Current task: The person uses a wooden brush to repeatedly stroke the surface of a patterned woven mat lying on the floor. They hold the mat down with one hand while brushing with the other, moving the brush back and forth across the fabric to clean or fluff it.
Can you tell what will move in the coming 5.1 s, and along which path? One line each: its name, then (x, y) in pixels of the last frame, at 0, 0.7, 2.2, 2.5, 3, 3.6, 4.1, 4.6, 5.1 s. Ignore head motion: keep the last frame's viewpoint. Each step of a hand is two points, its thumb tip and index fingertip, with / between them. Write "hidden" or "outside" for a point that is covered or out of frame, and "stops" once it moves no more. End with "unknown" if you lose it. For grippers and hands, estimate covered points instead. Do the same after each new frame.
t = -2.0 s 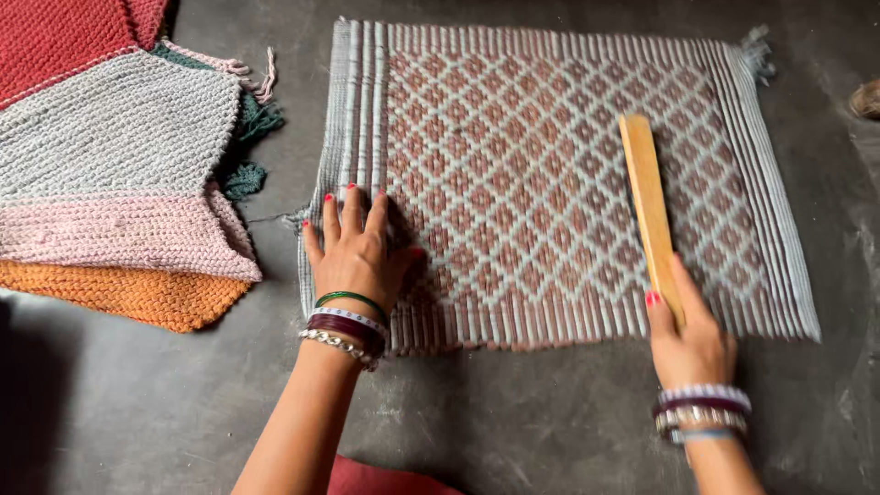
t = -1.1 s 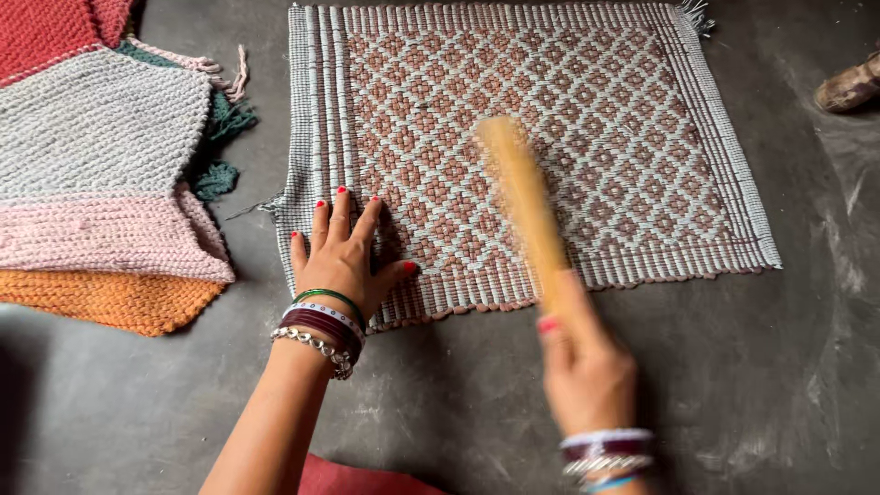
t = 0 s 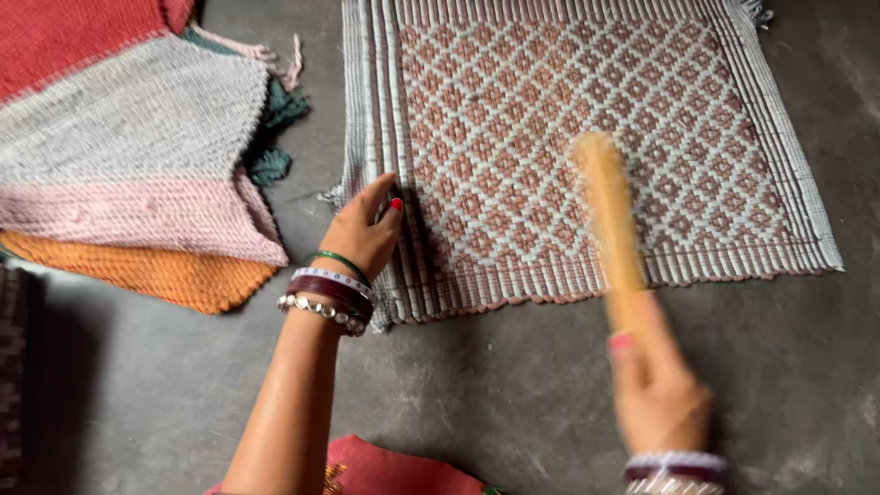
wooden brush: (616, 241) (413, 342) (588, 207) (573, 177) (708, 208) (747, 222) (751, 250) (700, 264) (580, 264)
brown and grey diamond-patterned woven mat: (577, 142) (568, 128) (558, 198) (537, 177) (541, 175) (536, 168) (532, 172) (531, 174) (529, 183)
left hand: (396, 204)/(387, 176) (337, 155)/(330, 135) (424, 217)/(402, 172) (460, 229)/(439, 179) (465, 236)/(446, 184) (463, 234)/(443, 181) (458, 235)/(440, 183) (457, 236)/(435, 182) (459, 243)/(440, 186)
right hand: (609, 345)/(636, 301) (477, 403)/(467, 349) (632, 308)/(641, 257) (597, 262)/(607, 214) (713, 296)/(733, 249) (740, 297)/(768, 257) (753, 341)/(779, 301) (724, 379)/(745, 339) (634, 383)/(637, 327)

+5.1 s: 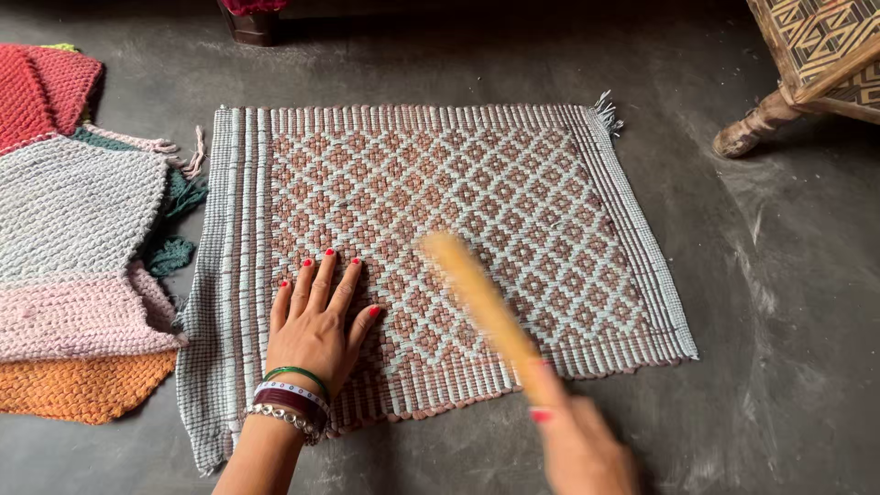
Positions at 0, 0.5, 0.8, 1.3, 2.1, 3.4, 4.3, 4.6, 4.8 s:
wooden brush: (492, 316) (591, 231) (545, 227) (422, 300) (541, 273) (511, 212) (628, 218) (378, 224) (561, 187)
brown and grey diamond-patterned woven mat: (437, 247) (440, 241) (439, 251) (455, 272) stops
left hand: (375, 307)/(355, 253) (372, 304)/(351, 255) (363, 298)/(347, 257) (372, 289)/(339, 240) stops
right hand: (546, 426)/(545, 372) (612, 317)/(625, 283) (566, 303)/(576, 263) (490, 385)/(487, 342) (600, 363)/(591, 318) (560, 290)/(549, 271) (628, 271)/(639, 240) (466, 295)/(466, 288) (592, 270)/(590, 254)

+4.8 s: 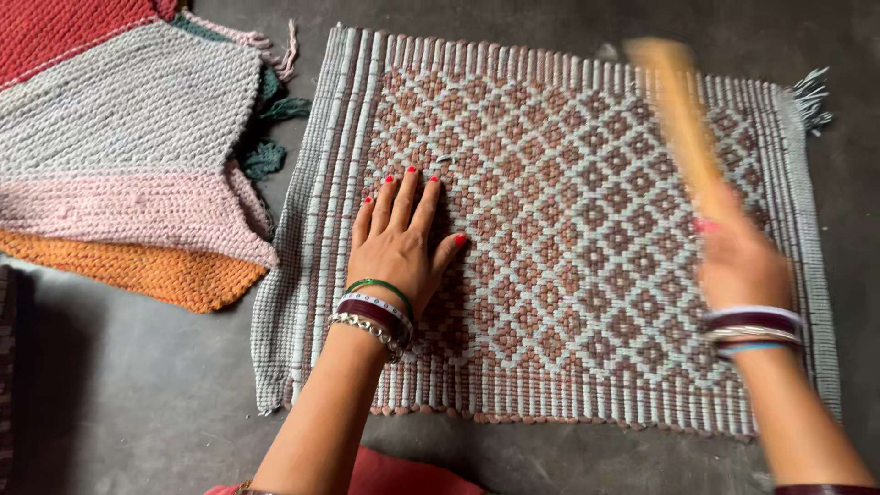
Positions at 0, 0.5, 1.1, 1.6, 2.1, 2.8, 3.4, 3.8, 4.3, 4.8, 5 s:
wooden brush: (687, 135) (522, 193) (646, 212) (496, 168) (752, 209) (635, 214) (840, 250) (789, 249) (577, 216) (790, 222) (592, 172)
brown and grey diamond-patterned woven mat: (553, 227) (552, 225) (553, 222) (571, 164) (568, 171) (569, 160) (570, 164) (568, 161) (565, 169) stops
left hand: (461, 235)/(429, 177) (460, 232)/(430, 175) (453, 230)/(429, 168) (447, 230)/(415, 175) (448, 230)/(416, 174) (447, 227)/(416, 172) (451, 227)/(420, 171) (448, 228)/(417, 171) stops
right hand: (710, 239)/(710, 220) (586, 294)/(587, 245) (651, 314)/(669, 257) (560, 280)/(560, 229) (736, 300)/(768, 258) (651, 326)/(672, 283) (795, 338)/(834, 303) (785, 349)/(809, 317) (590, 327)/(611, 280) (767, 281)/(809, 247) (617, 288)/(633, 242)

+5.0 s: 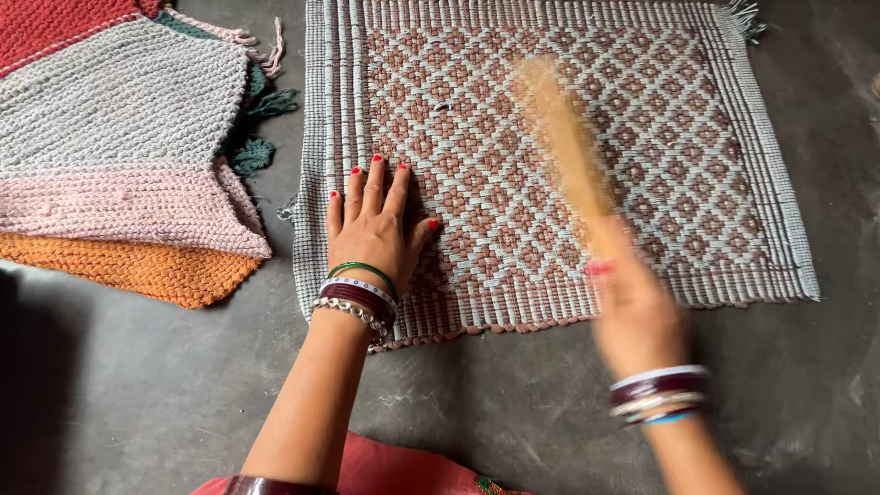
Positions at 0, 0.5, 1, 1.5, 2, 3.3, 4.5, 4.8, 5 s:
wooden brush: (573, 158) (702, 138) (645, 181) (668, 158) (602, 160) (678, 148) (478, 169) (747, 124) (811, 177)
brown and grey diamond-patterned woven mat: (547, 155) (546, 155) (563, 200) (563, 193) (567, 192) (559, 188) (563, 188) (644, 179) (707, 156)
left hand: (430, 221)/(398, 164) (429, 222)/(397, 162) (418, 223)/(387, 163) (424, 225)/(382, 161) (424, 226)/(381, 163) (422, 222)/(382, 159) (422, 221)/(381, 157) (429, 223)/(412, 167) (439, 215)/(431, 167)
right hand: (601, 271)/(615, 225) (704, 217)/(729, 184) (634, 285)/(660, 242) (665, 240)/(678, 210) (649, 261)/(654, 230) (715, 246)/(722, 216) (575, 256)/(568, 242) (761, 210)/(775, 172) (767, 217)/(794, 194)

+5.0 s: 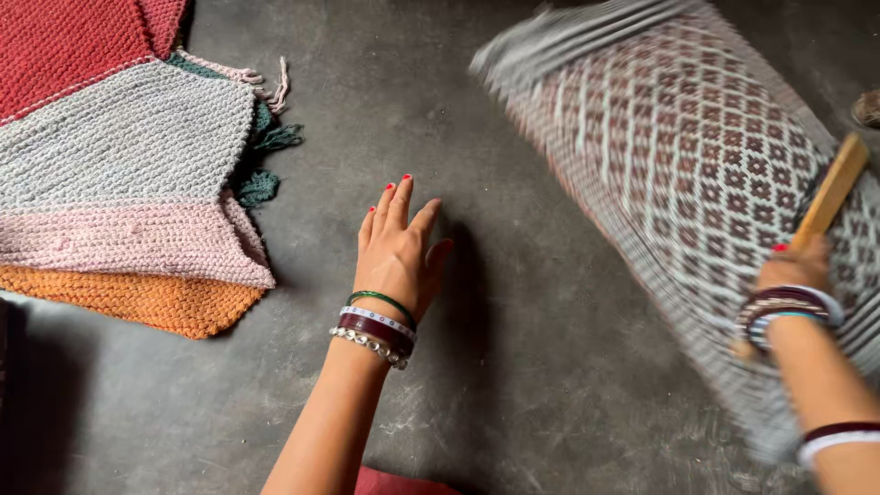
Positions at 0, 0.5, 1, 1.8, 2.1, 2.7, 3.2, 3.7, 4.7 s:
wooden brush: (822, 209) (541, 195) (795, 260) (459, 302) (651, 303) (596, 309) (544, 307) (646, 239) (578, 222)
brown and grey diamond-patterned woven mat: (715, 186) (614, 209) (614, 202) (613, 189) (613, 189) (583, 187) (589, 195) (587, 193) (587, 223)
left hand: (442, 248)/(434, 201) (464, 267)/(472, 218) (481, 288)/(480, 236) (429, 217)/(442, 187) (419, 206)/(432, 181) (462, 264)/(473, 208) (470, 275)/(475, 225) (467, 275)/(477, 228) (425, 199)/(428, 191)
right hand: (779, 249)/(806, 226) (526, 262)/(557, 212) (756, 344)/(780, 303) (496, 416)/(500, 352) (621, 393)/(646, 355) (625, 433)/(646, 386) (592, 431)/(596, 391) (645, 330)/(671, 288) (568, 321)/(593, 279)

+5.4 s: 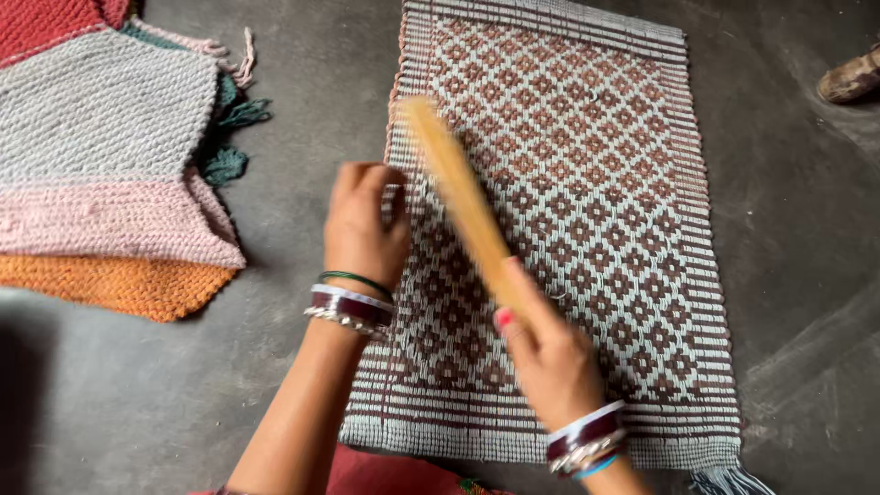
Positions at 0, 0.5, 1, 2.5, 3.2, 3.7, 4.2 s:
wooden brush: (467, 206) (638, 200) (732, 206) (564, 170) (499, 160) (518, 156) (507, 137)
left hand: (404, 203)/(400, 178) (468, 256)/(443, 195) (468, 259)/(443, 198) (481, 236)/(467, 217) (471, 249)/(448, 216) (451, 243)/(456, 192) (430, 237)/(448, 187)
right hand: (506, 316)/(515, 265) (636, 292)/(654, 247) (711, 287)/(733, 259) (560, 239)/(569, 213) (589, 251)/(600, 214) stops

